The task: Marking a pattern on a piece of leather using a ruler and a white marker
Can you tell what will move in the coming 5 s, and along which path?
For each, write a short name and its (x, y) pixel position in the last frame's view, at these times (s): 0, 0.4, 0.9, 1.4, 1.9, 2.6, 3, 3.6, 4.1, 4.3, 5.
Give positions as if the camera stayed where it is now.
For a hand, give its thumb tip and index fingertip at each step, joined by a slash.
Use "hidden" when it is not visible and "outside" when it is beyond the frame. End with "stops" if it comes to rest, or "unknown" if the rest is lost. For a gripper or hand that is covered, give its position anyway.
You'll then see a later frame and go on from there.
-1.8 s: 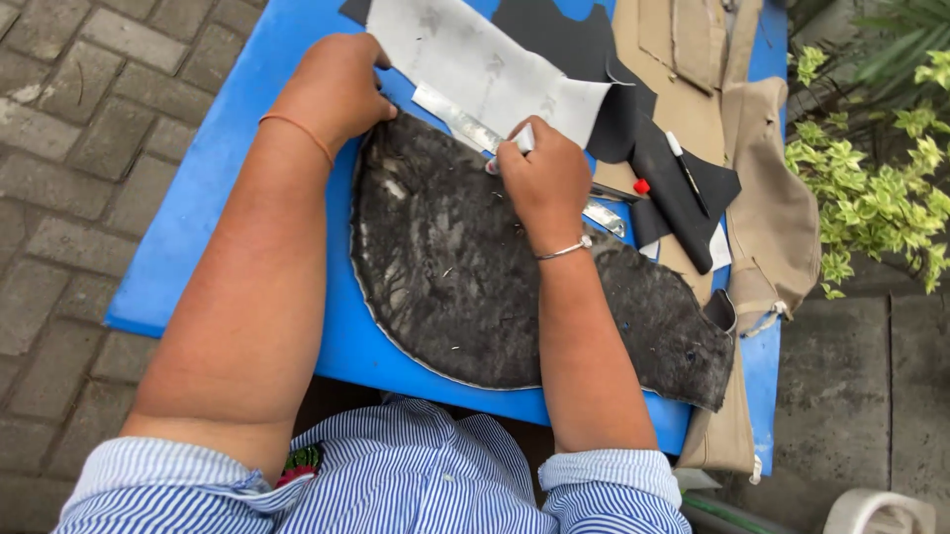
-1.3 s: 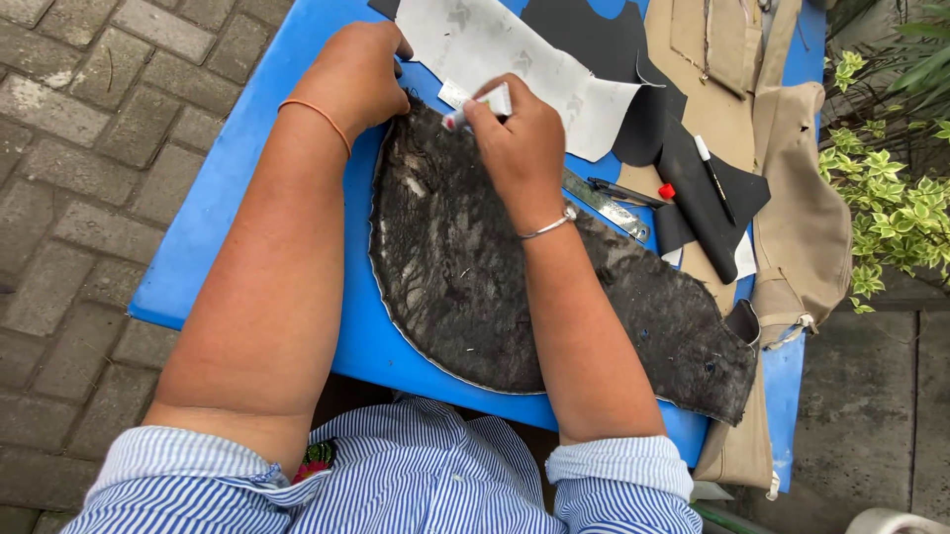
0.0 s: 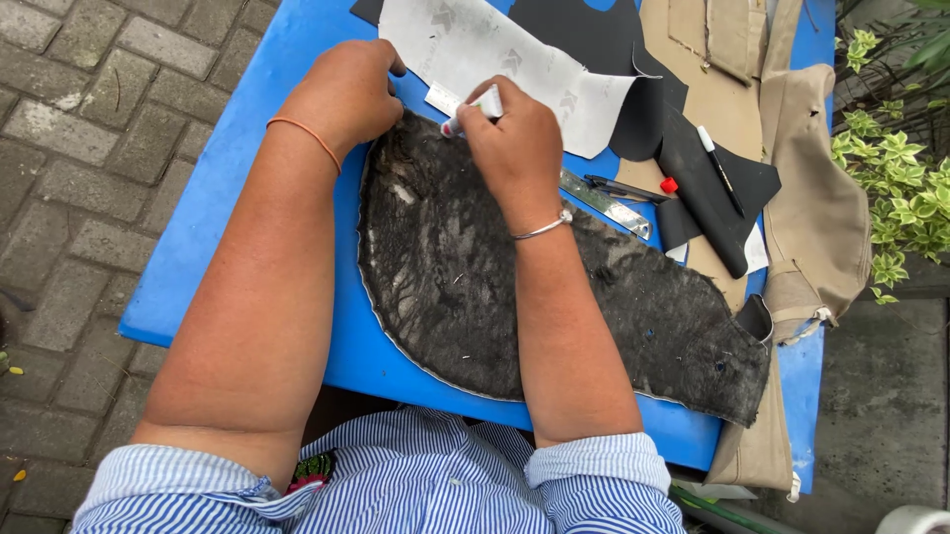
small white tube with red mark: (475, 111) (509, 123) (521, 148) (539, 153) (569, 172) (575, 174) (591, 182) (630, 215) (642, 213) (621, 205) (632, 215)
left hand: (381, 100)/(396, 70) (399, 111)/(404, 81) (452, 158)/(464, 148) (445, 154)/(486, 153) (455, 162)/(500, 165) (480, 180)/(512, 176) stops
right hand: (468, 115)/(467, 118) (504, 124)/(500, 130) (519, 150)/(517, 151) (539, 156)/(539, 159) (571, 176)/(566, 176) (569, 172)/(567, 175) (587, 182)/(586, 186) (633, 215)/(630, 219) (645, 215)/(640, 216) (620, 205)/(616, 207) (629, 214)/(625, 216)

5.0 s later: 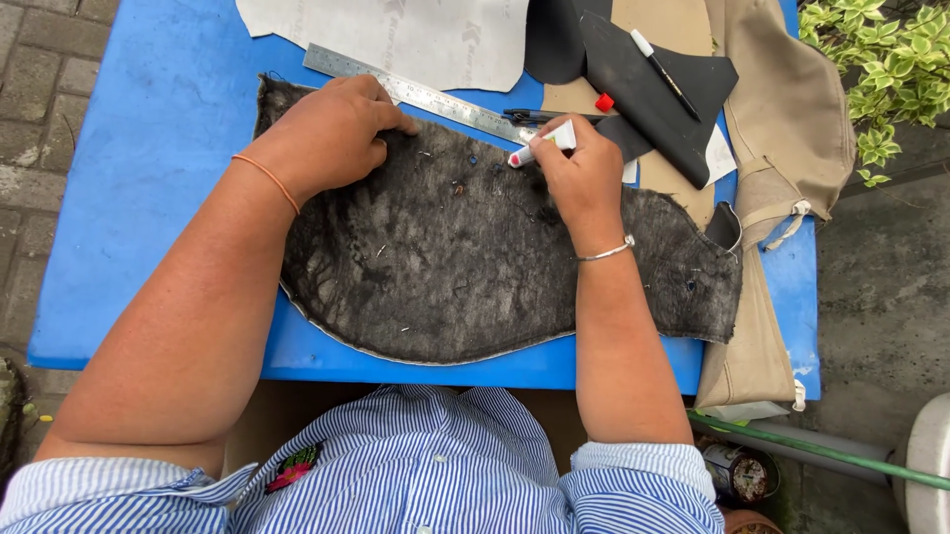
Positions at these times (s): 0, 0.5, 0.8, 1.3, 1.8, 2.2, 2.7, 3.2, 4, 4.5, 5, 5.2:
small white tube with red mark: (545, 144) (566, 158) (577, 149) (582, 156) (622, 173) (630, 169) (617, 175) (614, 173) (647, 169) (630, 168) (602, 188) (647, 212)
right hand: (540, 143)/(539, 146) (563, 158)/(559, 158) (572, 147)/(573, 150) (578, 157)/(576, 160) (627, 168)/(620, 170) (633, 163)/(633, 167) (620, 173)/(616, 174) (610, 169)/(606, 165) (648, 167)/(647, 163) (625, 166)/(625, 161) (598, 184)/(592, 183) (655, 204)/(658, 209)

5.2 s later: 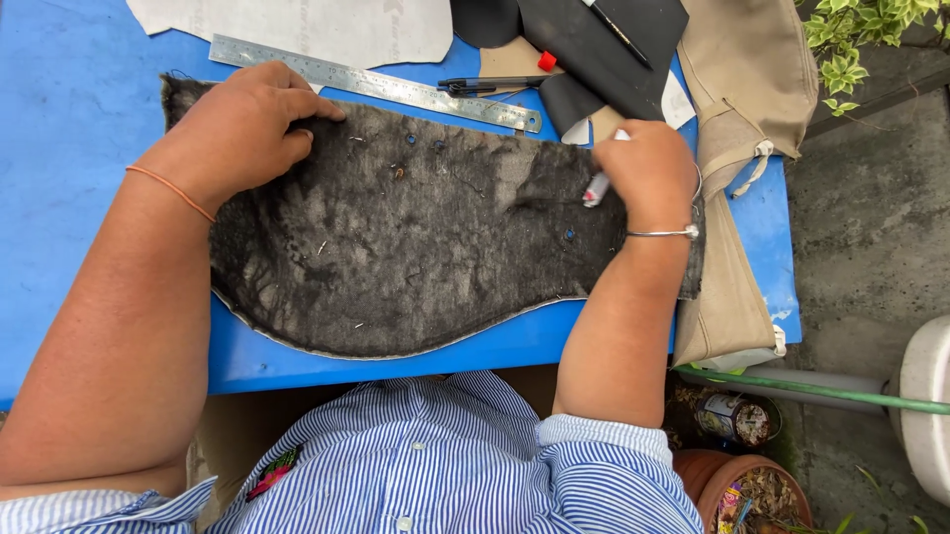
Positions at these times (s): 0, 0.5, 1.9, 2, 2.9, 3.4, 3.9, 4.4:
small white tube with red mark: (604, 174) (590, 176) (670, 137) (633, 131) (612, 137) (612, 140) (626, 132) (598, 140)
right hand: (611, 164)/(615, 169) (588, 167)/(588, 168) (672, 136)/(673, 132) (627, 124)/(632, 115) (610, 137)/(613, 134) (611, 136)/(607, 138) (623, 126)/(623, 124) (594, 135)/(595, 135)

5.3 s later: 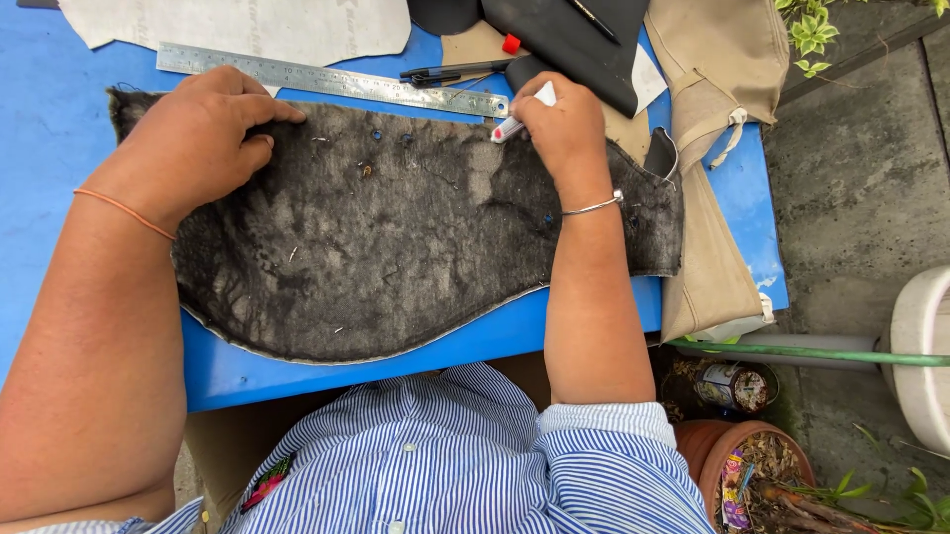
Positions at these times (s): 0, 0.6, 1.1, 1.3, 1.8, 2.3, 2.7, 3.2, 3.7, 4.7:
small white tube with red mark: (524, 113) (506, 104) (501, 110) (539, 110) (559, 108) (569, 109) (565, 115) (543, 116) (526, 127) (567, 140)
right hand: (518, 109)/(514, 112) (500, 102)/(500, 104) (494, 105)/(498, 110) (537, 105)/(532, 105) (559, 101)/(554, 99) (573, 105)/(566, 105) (569, 114)/(560, 114) (536, 115)/(532, 109) (522, 124)/(518, 125) (566, 131)/(571, 139)

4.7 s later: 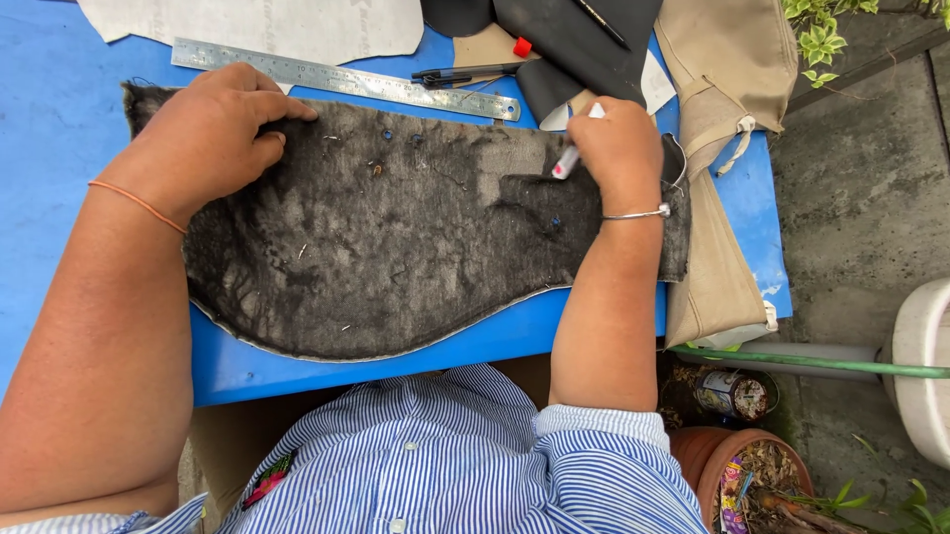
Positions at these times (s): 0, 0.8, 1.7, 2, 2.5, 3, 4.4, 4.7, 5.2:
small white tube with red mark: (577, 144) (548, 162) (555, 159) (567, 128) (520, 167) (541, 145) (458, 94) (462, 90) (440, 95)
left hand: (271, 138)/(311, 109) (272, 140)/(312, 110) (270, 140)/(310, 110) (271, 140)/(311, 109) (271, 141)/(312, 113) (261, 135)/(293, 106) (426, 211)/(393, 135) stops
right hand: (577, 136)/(581, 143) (544, 158)/(540, 160) (554, 153)/(543, 157) (559, 125)/(557, 118) (515, 166)/(507, 170) (537, 142)/(531, 143) (443, 91)/(447, 86) (449, 80)/(458, 80) (424, 87)/(432, 85)

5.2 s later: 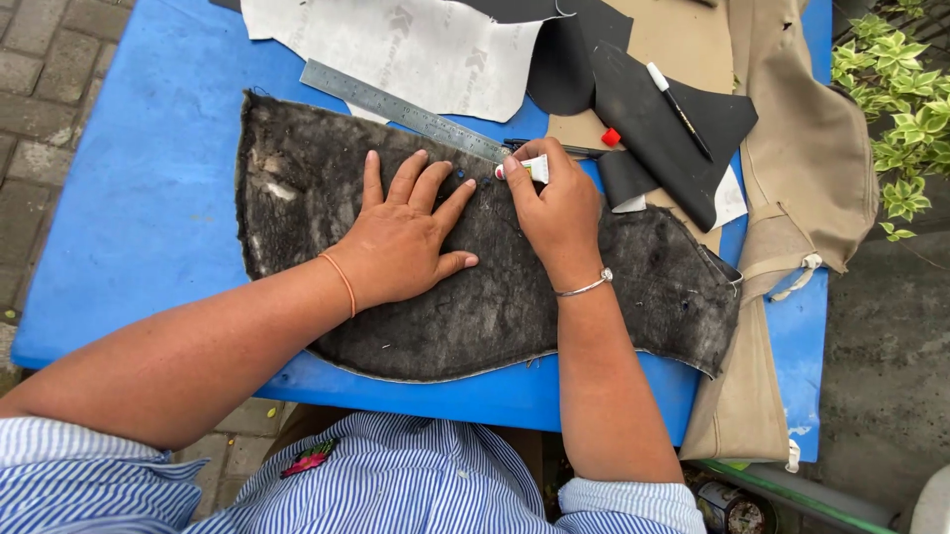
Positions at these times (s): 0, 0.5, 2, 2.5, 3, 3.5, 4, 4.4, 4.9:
small white tube with red mark: (522, 169) (533, 168) (419, 126) (349, 101) (307, 78) (280, 75) (301, 62) (295, 89) (301, 90)
left hand: (473, 263)/(466, 187) (473, 259)/(465, 182) (461, 271)/(452, 202) (444, 282)/(432, 194) (432, 287)/(417, 194) (420, 266)/(429, 197) (379, 254)/(371, 194) (275, 121)/(259, 91) (235, 103)/(250, 74)
right hand: (510, 159)/(517, 158) (520, 164)/(530, 154) (408, 137)/(413, 126) (331, 112)/(338, 96) (299, 86)/(302, 71) (268, 79)/(272, 66) (287, 61)/(293, 65) (293, 100)/(288, 94) (289, 96)/(292, 92)

